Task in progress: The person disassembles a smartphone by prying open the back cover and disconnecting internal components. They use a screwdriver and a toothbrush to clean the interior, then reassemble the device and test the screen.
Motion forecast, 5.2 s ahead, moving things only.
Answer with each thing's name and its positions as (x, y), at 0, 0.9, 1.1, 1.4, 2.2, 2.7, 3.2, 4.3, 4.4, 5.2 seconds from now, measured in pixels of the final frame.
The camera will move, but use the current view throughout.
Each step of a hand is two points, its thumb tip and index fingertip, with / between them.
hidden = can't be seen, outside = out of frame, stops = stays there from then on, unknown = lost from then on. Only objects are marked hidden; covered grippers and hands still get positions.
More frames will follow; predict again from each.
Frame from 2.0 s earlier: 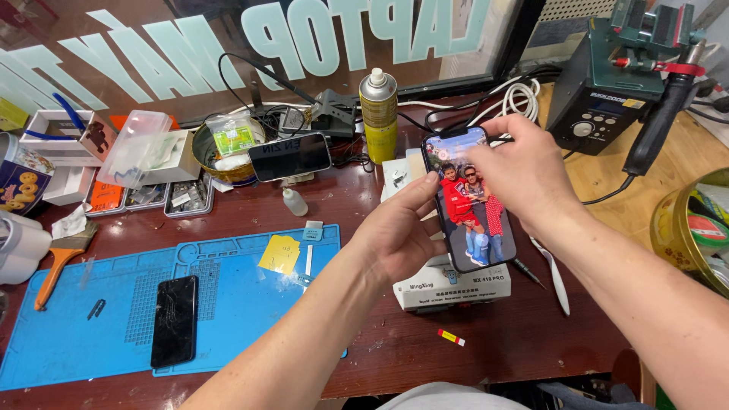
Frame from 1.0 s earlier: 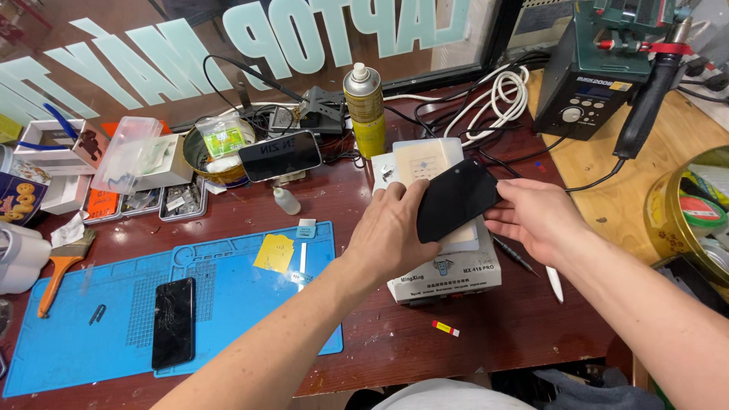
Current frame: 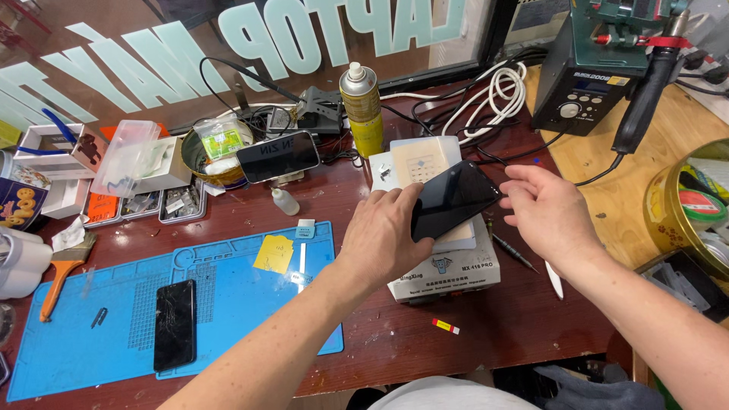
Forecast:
smartphone body: (449, 203) (446, 203) (446, 205) (445, 202) (452, 204) (449, 203) (449, 199) (455, 197) (455, 196) (432, 213)
left hand: (425, 243)/(416, 186) (410, 249)/(404, 192) (412, 251)/(404, 197) (412, 250)/(400, 205) (420, 240)/(415, 218) (424, 240)/(416, 213) (422, 237)/(416, 205) (438, 241)/(421, 195) (437, 240)/(422, 195) (404, 260)/(368, 194)
right hand: (515, 191)/(507, 170) (504, 180)/(499, 162) (479, 159)/(466, 140) (467, 160)/(460, 146) (476, 222)/(429, 174) (480, 214)/(421, 178) (481, 209)/(429, 174) (467, 159)/(451, 149) (466, 159)/(452, 149) (449, 233)/(397, 193)

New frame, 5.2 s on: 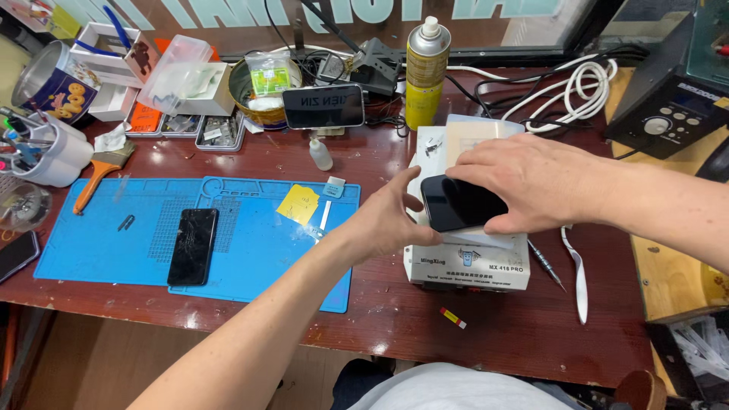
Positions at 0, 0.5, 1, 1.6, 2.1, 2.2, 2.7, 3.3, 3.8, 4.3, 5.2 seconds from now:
smartphone body: (475, 203) (460, 204) (460, 205) (450, 201) (448, 203) (447, 200) (476, 197) stops
phone screen panel: hidden hidden hidden hidden hidden hidden (486, 152) (483, 133) stops
left hand: (436, 243)/(413, 166) (448, 242)/(418, 169) (446, 238)/(422, 169) (446, 236)/(427, 167) (447, 234)/(425, 158) (447, 231)/(431, 164) (446, 156)/(435, 159) (442, 147)/(448, 139) (443, 147)/(449, 140) (442, 147)/(447, 140) (434, 109)/(442, 144)
right hand: (492, 227)/(447, 172) (482, 222)/(437, 183) (481, 222)/(423, 179) (477, 220)/(426, 186) (472, 226)/(426, 188) (470, 220)/(434, 184) (629, 91)/(610, 99) (578, 195)/(575, 184) (499, 168)/(506, 161) (508, 178)/(511, 147) (508, 180)/(510, 145)

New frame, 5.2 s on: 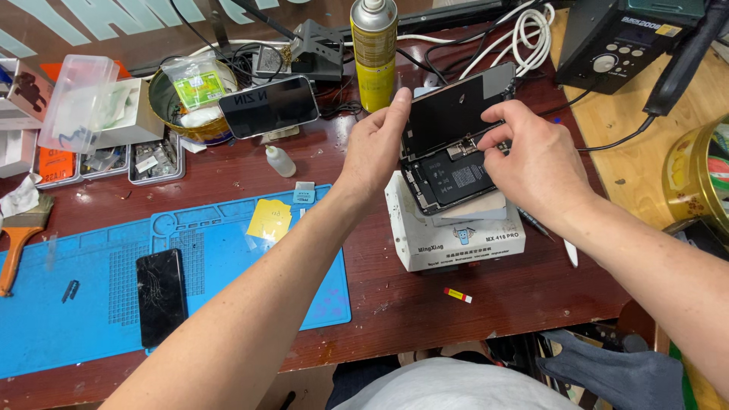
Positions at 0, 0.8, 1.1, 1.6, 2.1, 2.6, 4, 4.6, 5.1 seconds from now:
left hand: (405, 94)/(417, 129) (416, 121)/(419, 131) (416, 129)/(420, 125) stops
right hand: (495, 154)/(489, 117) (492, 155)/(487, 116) (491, 154)/(478, 121) (488, 153)/(478, 121) (493, 154)/(481, 125) (488, 153)/(478, 123) (490, 154)/(478, 125) (491, 154)/(485, 129) (480, 151)/(481, 146)

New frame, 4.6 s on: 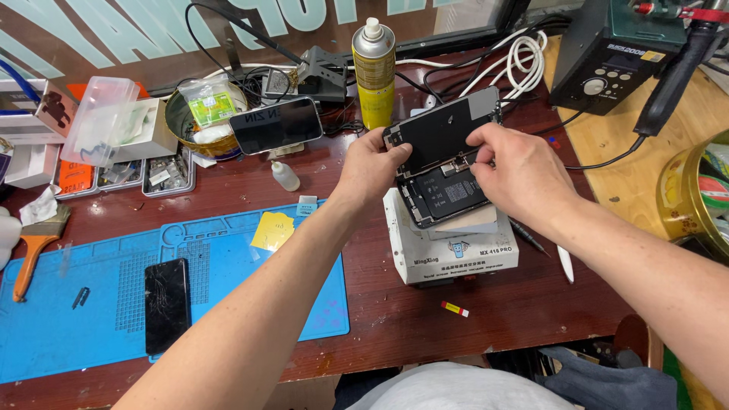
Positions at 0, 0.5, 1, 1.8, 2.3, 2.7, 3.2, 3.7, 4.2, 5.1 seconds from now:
right hand: (480, 168)/(474, 144) (470, 165)/(471, 161) (467, 169)/(471, 161) (463, 169)/(472, 161) (456, 172)/(467, 164) (487, 149)/(478, 136) (479, 159)/(473, 144) (451, 173)/(454, 145) (466, 156)/(468, 147) (503, 152)/(502, 149)

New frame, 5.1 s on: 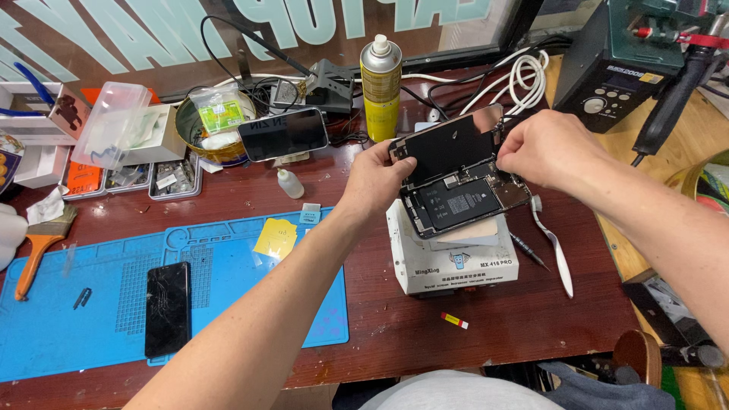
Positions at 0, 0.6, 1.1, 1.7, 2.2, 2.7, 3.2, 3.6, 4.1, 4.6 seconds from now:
phone screen panel: (448, 146) (447, 146) (448, 147) (448, 146) (437, 134) (464, 133) (458, 165) (447, 181) (406, 199) (293, 227)
white toothbrush: (556, 245) (556, 245) (556, 245) (556, 245) (556, 245) (556, 245) (556, 245) (561, 247) (585, 120) (333, 131)
left hand: (415, 160)/(418, 156) (414, 161)/(418, 157) (415, 160)/(419, 158) (415, 161)/(419, 155) (407, 151)/(414, 145) (418, 171)/(425, 163) (442, 185)/(452, 178) (439, 211)/(444, 191) (394, 219)/(401, 191) (274, 246)/(293, 219)
right hand: (505, 165)/(504, 162) (498, 170)/(504, 168) (503, 169)/(503, 169) (512, 156)/(509, 159) (548, 149)/(547, 160) (505, 143)/(479, 131) (574, 113)/(568, 104) (554, 238)/(559, 229) (581, 131)/(568, 113) (404, 119)/(397, 94)

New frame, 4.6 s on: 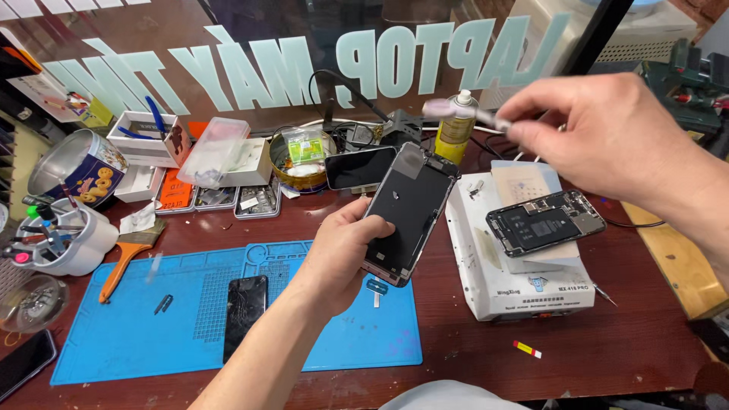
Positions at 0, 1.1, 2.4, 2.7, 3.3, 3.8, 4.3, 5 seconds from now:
phone screen panel: (406, 213) (379, 201) (386, 202) (388, 196) (389, 179) (393, 196) (401, 195) (402, 194)
white toothbrush: (496, 121) (392, 175) (396, 140) (441, 68) (429, 126) stops
left hand: (390, 226)/(403, 208) (365, 215)/(375, 197) (373, 220)/(384, 200) (374, 217)/(382, 199) (372, 203)/(383, 185) (357, 161)/(365, 170) (357, 162)/(371, 169) (358, 169)/(354, 179)
right hand: (516, 132)/(509, 114) (426, 189)/(430, 177) (430, 152)/(434, 142) (442, 103)/(448, 100) (423, 141)/(430, 150) (416, 156)/(422, 166) (420, 151)/(427, 163) (421, 154)/(427, 164)

